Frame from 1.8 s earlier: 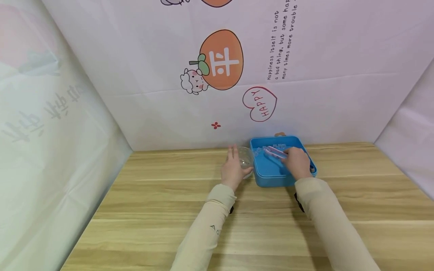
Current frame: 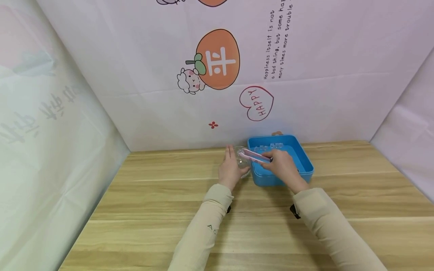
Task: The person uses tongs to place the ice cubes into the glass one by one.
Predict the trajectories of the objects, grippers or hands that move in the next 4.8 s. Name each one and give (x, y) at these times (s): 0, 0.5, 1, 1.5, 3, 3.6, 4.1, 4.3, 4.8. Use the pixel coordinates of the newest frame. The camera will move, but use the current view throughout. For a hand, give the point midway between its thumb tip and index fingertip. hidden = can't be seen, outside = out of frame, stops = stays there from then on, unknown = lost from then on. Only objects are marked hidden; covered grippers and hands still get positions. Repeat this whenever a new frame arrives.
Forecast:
pink and blue tongs: (256, 156) (255, 156) (256, 156) (258, 152) (261, 155) (263, 155) (274, 150) (280, 147) (276, 143)
clear ice cube: (241, 152) (241, 152) (242, 163) stops
clear ice cube: hidden hidden hidden hidden hidden (255, 152) (264, 146) (269, 143) (262, 139)
right hand: (265, 160) (265, 160) (266, 160) (267, 156) (270, 158) (273, 157) (283, 153) (289, 150) (285, 147)

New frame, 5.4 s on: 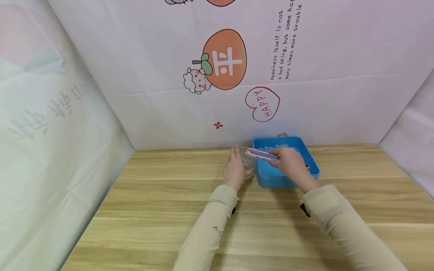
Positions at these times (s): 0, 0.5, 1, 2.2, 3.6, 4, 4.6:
pink and blue tongs: (263, 155) (261, 158) (262, 157) (270, 154) (265, 154) (266, 154) (274, 152)
clear ice cube: (249, 151) (247, 155) (247, 162) hidden hidden hidden hidden
right hand: (273, 158) (270, 161) (271, 160) (279, 156) (273, 156) (274, 156) (283, 155)

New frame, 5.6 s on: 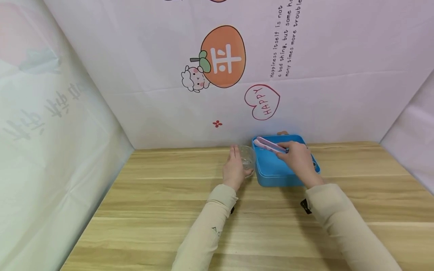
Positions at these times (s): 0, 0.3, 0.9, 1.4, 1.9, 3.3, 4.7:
pink and blue tongs: (271, 146) (262, 152) (260, 156) (260, 154) (274, 143) (291, 151) (281, 151)
clear ice cube: (256, 141) (247, 147) (246, 152) (246, 160) hidden hidden hidden
right hand: (281, 150) (272, 155) (269, 159) (270, 156) (283, 146) (300, 156) (291, 154)

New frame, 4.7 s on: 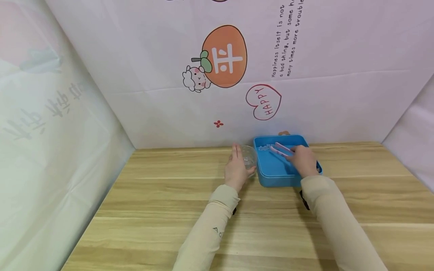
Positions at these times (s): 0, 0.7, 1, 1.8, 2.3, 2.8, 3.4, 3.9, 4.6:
pink and blue tongs: (283, 151) (278, 153) (279, 152) (281, 147) (265, 150) (262, 156) (262, 156) (266, 147) (281, 147)
clear ice cube: (272, 147) (268, 147) (269, 147) (267, 141) (250, 146) (248, 151) (248, 160) hidden hidden
right hand: (293, 155) (288, 155) (289, 155) (289, 150) (275, 154) (272, 158) (272, 158) (277, 150) (291, 149)

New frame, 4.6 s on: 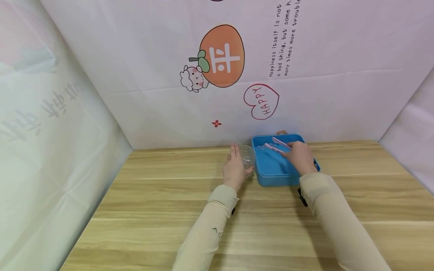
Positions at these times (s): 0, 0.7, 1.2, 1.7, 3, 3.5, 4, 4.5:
pink and blue tongs: (279, 147) (281, 150) (280, 150) (277, 152) (265, 147) (259, 153) (258, 153) (263, 148)
clear ice cube: (267, 146) (267, 146) (267, 146) (266, 148) (251, 142) (244, 149) (243, 150) (246, 158)
right hand: (289, 149) (291, 153) (290, 153) (288, 155) (276, 151) (269, 155) (268, 156) (274, 151)

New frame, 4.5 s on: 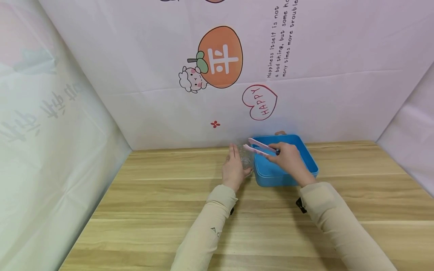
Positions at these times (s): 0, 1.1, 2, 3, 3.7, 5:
pink and blue tongs: (262, 148) (271, 153) (268, 153) (268, 153) (273, 152) (262, 153)
clear ice cube: hidden (260, 148) (260, 148) (259, 149) (263, 148) (246, 148)
right hand: (272, 152) (282, 156) (278, 156) (278, 155) (283, 156) (273, 156)

